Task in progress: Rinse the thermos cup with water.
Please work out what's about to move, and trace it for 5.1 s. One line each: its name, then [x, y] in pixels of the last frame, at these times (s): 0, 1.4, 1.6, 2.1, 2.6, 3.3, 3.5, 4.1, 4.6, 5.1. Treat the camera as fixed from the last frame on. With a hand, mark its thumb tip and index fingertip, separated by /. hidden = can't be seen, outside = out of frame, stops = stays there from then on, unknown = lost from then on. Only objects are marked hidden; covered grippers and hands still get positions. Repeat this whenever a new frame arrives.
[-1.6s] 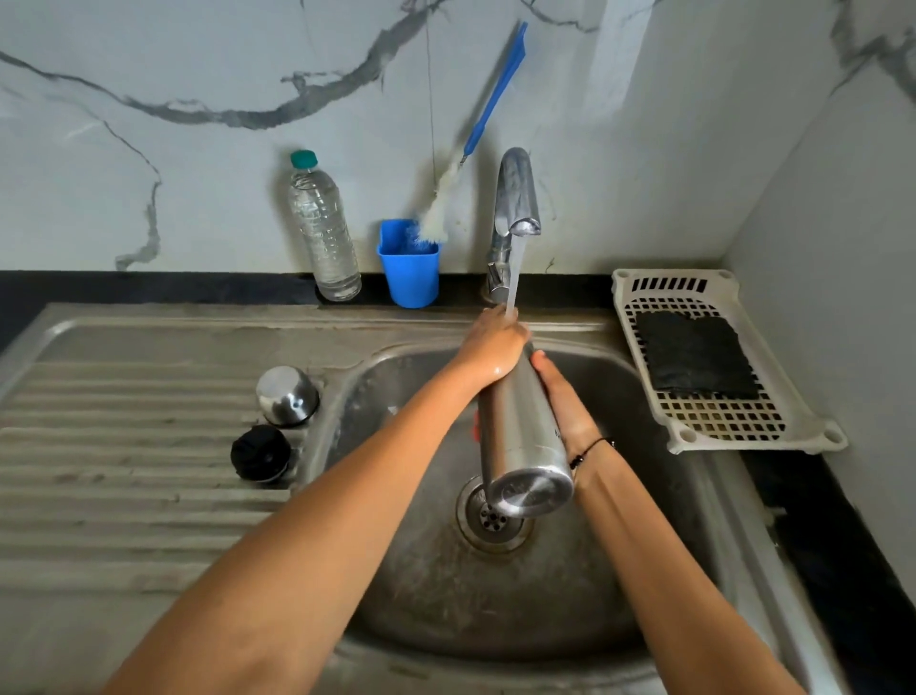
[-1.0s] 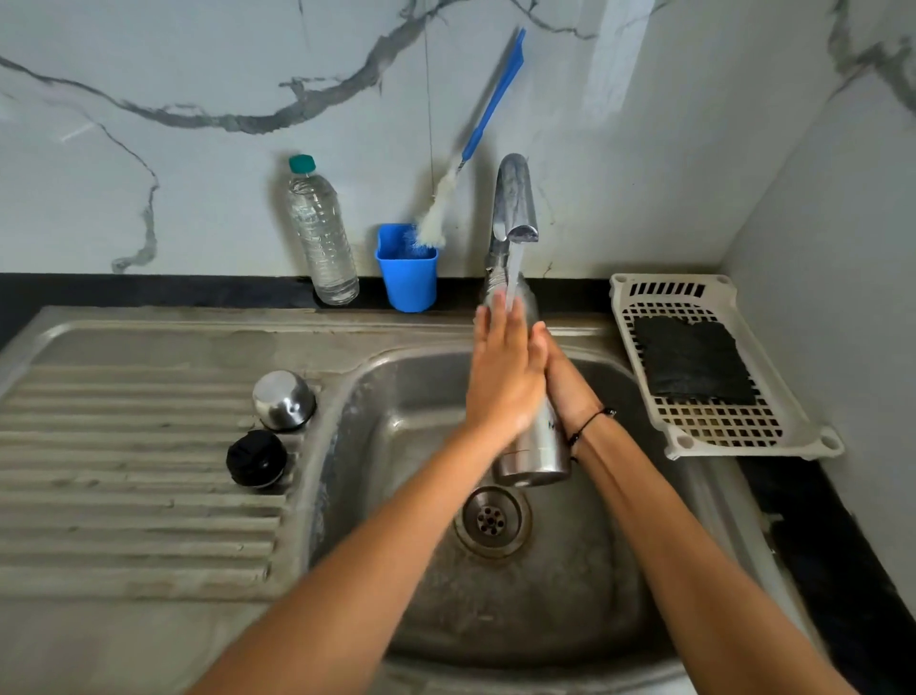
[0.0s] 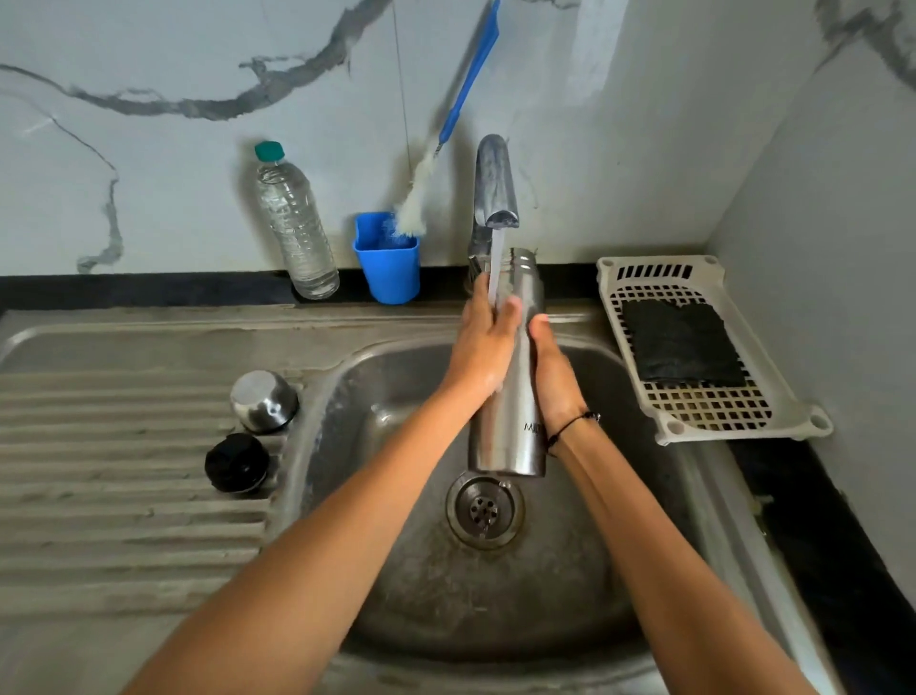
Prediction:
stainless steel thermos flask: [511, 373] [510, 353] [508, 327] [496, 366] [491, 366] [487, 362] [491, 359] [489, 370] [486, 369] [497, 334]
left hand: [526, 289]/[498, 273] [535, 290]/[508, 244] [516, 383]/[486, 327] [534, 271]/[516, 275] [505, 285]/[463, 255] [492, 260]/[489, 277] [503, 268]/[472, 248] [491, 243]/[478, 222] [487, 267]/[497, 294] [511, 401]/[487, 336]
right hand: [530, 314]/[495, 335] [527, 273]/[491, 293] [531, 262]/[504, 287] [518, 297]/[508, 313] [525, 302]/[479, 324] [502, 292]/[500, 303] [501, 300]/[514, 290] [515, 311]/[484, 327] [509, 307]/[481, 316] [532, 289]/[486, 316]

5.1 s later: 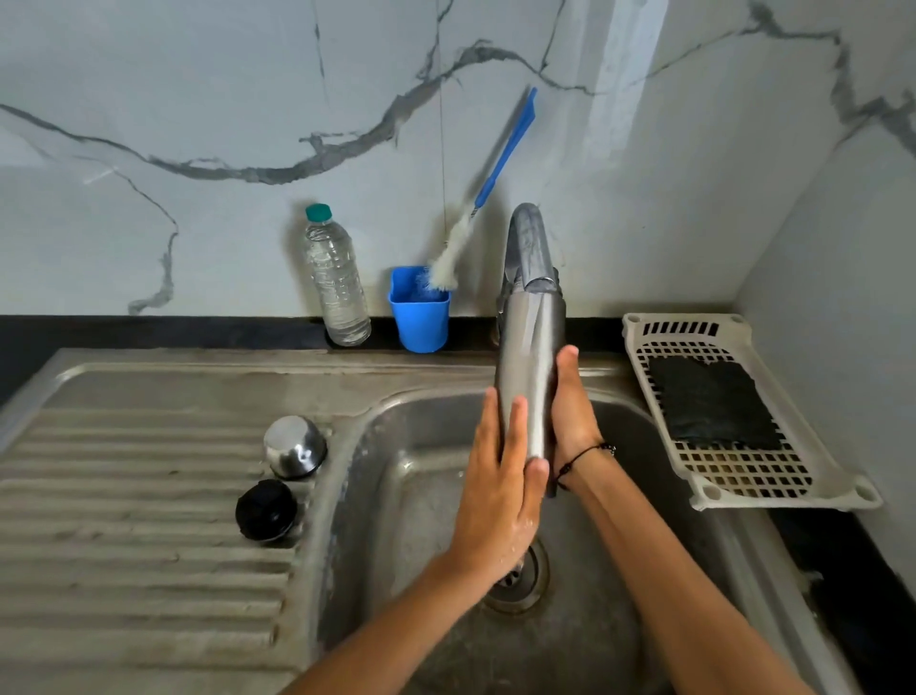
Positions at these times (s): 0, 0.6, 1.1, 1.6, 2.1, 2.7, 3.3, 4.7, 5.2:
stainless steel thermos flask: [530, 390] [544, 387] [520, 431] [516, 459] [534, 406] [539, 388] [515, 429] [520, 428] [533, 367]
left hand: [546, 459]/[521, 392] [561, 454]/[518, 392] [532, 347]/[508, 340] [528, 316]/[524, 302] [545, 401]/[525, 366] [547, 404]/[514, 349] [541, 314]/[523, 327] [542, 339]/[536, 346] [541, 399]/[504, 345]
right hand: [563, 346]/[516, 370] [583, 345]/[529, 374] [545, 350]/[522, 362] [557, 375]/[504, 403] [570, 338]/[514, 369] [572, 338]/[526, 357] [541, 366]/[520, 391] [557, 350]/[503, 377] [558, 330]/[547, 323]

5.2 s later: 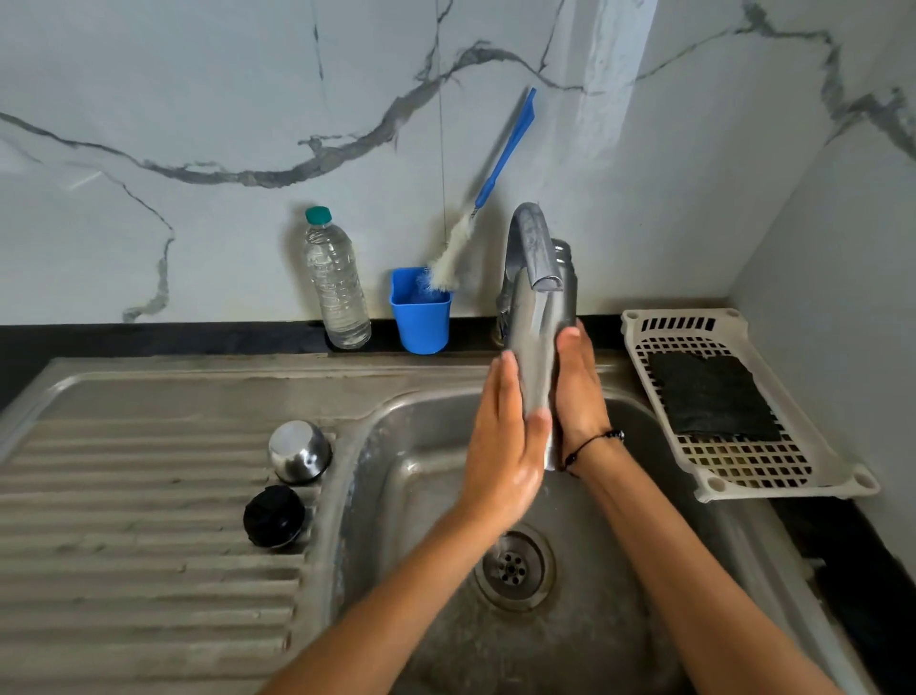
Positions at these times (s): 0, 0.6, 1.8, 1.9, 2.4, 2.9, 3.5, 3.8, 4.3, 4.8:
stainless steel thermos flask: [538, 365] [530, 418] [543, 384] [530, 401] [529, 426] [530, 393] [501, 425] [533, 426] [533, 439] [535, 450]
left hand: [549, 397]/[510, 344] [555, 315]/[532, 323] [541, 393]/[510, 358] [536, 368]/[519, 356] [546, 329]/[521, 322] [494, 419]/[466, 406] [539, 375]/[488, 314] [574, 350]/[539, 347] [559, 321]/[543, 349] [565, 339]/[546, 373]
right hand: [562, 328]/[550, 322] [540, 367]/[543, 360] [570, 318]/[528, 339] [558, 327]/[515, 349] [559, 359]/[523, 378] [581, 363]/[531, 380] [497, 467]/[559, 408] [498, 440]/[538, 387] [496, 442]/[537, 394] [498, 459]/[537, 402]

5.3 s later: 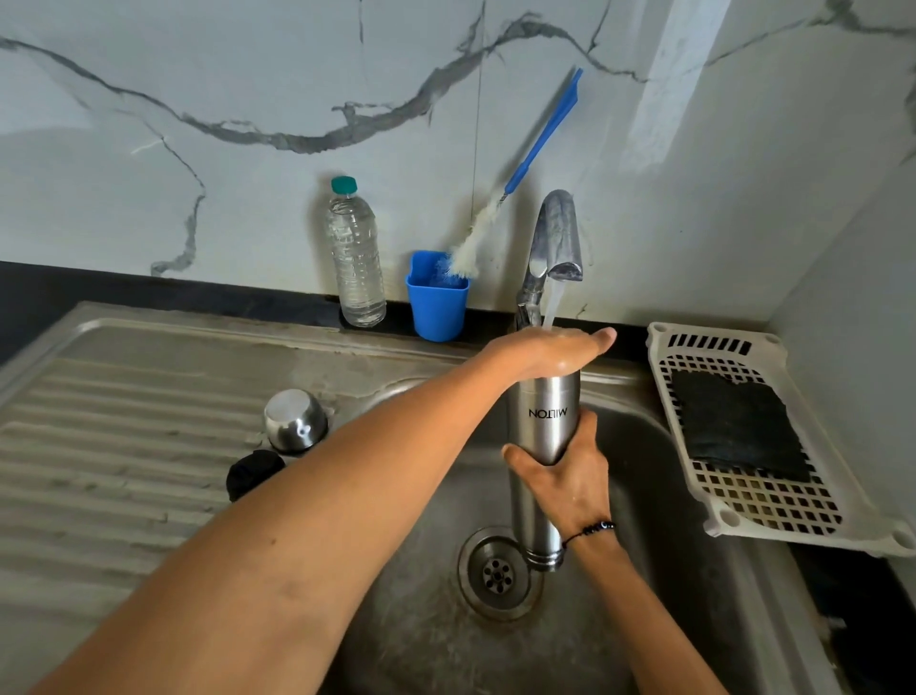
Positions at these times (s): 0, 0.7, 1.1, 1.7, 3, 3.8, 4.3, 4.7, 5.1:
stainless steel thermos flask: [542, 459] [540, 445] [544, 442] [521, 458] [506, 420] [506, 505] [517, 442] [512, 482] [524, 409]
left hand: [613, 327]/[573, 362] [562, 343]/[545, 351] [535, 338]/[543, 339] [543, 333]/[531, 353] [468, 332]/[494, 352] [528, 449]/[511, 437] [505, 449]/[491, 404] [475, 435]/[485, 409] [466, 433]/[477, 412]
right hand: [502, 449]/[557, 407] [501, 438]/[551, 395] [504, 439]/[553, 390] [481, 468]/[525, 410] [478, 467]/[523, 389] [553, 450]/[549, 431] [489, 381]/[518, 354] [495, 395]/[526, 373] [506, 357]/[544, 333]

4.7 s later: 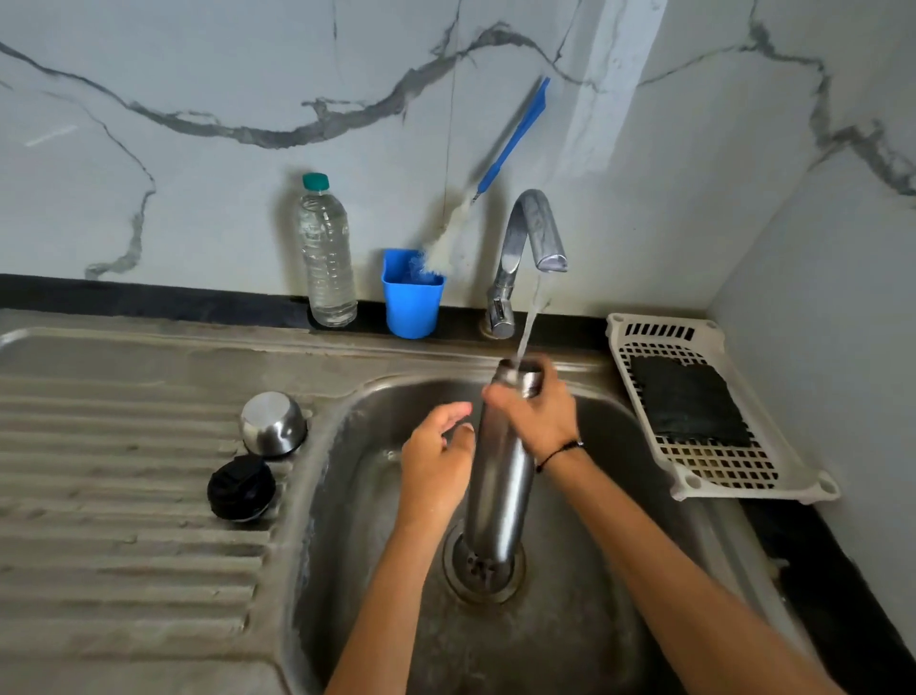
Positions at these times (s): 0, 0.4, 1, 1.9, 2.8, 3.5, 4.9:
stainless steel thermos flask: [502, 466] [511, 396] [511, 446] [521, 412] [495, 416] [552, 524] [493, 429]
left hand: [464, 424]/[471, 399] [454, 423]/[464, 402] [438, 434]/[448, 416] [446, 437]/[455, 427] [443, 456]/[452, 446] [440, 481]/[454, 469] [448, 486]/[463, 469]
right hand: [481, 385]/[509, 362] [492, 347]/[526, 323] [484, 350]/[505, 338] [513, 338]/[546, 309] [483, 373]/[516, 346] [443, 493]/[463, 443] [483, 366]/[513, 348]

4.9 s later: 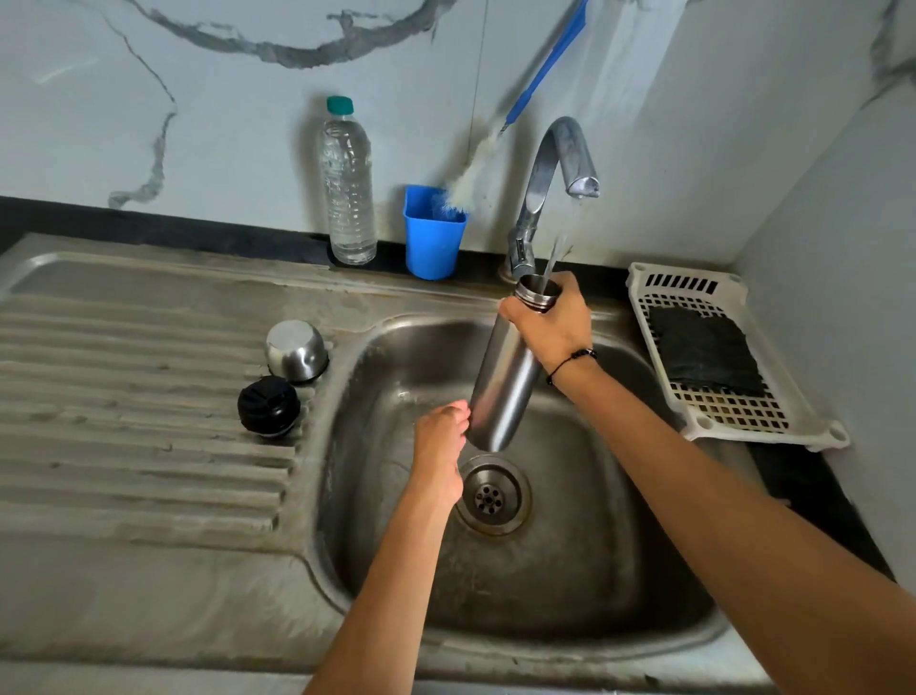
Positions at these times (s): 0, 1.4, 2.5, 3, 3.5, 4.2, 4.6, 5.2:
stainless steel thermos flask: [510, 365] [520, 384] [503, 368] [521, 371] [533, 353] [547, 346] [530, 342] [239, 411]
left hand: [463, 420]/[478, 406] [461, 408]/[487, 424] [459, 354]/[445, 345] [537, 341]/[493, 314] [569, 340]/[518, 299] [576, 389]/[525, 305] [567, 389]/[498, 289] [278, 441]/[136, 341]
right hand: [503, 303]/[533, 286] [519, 275]/[538, 267] [592, 357]/[574, 361] [560, 424]/[556, 408] [522, 389]/[552, 341] [513, 397]/[544, 333] [496, 412]/[520, 334] [243, 511]/[269, 390]

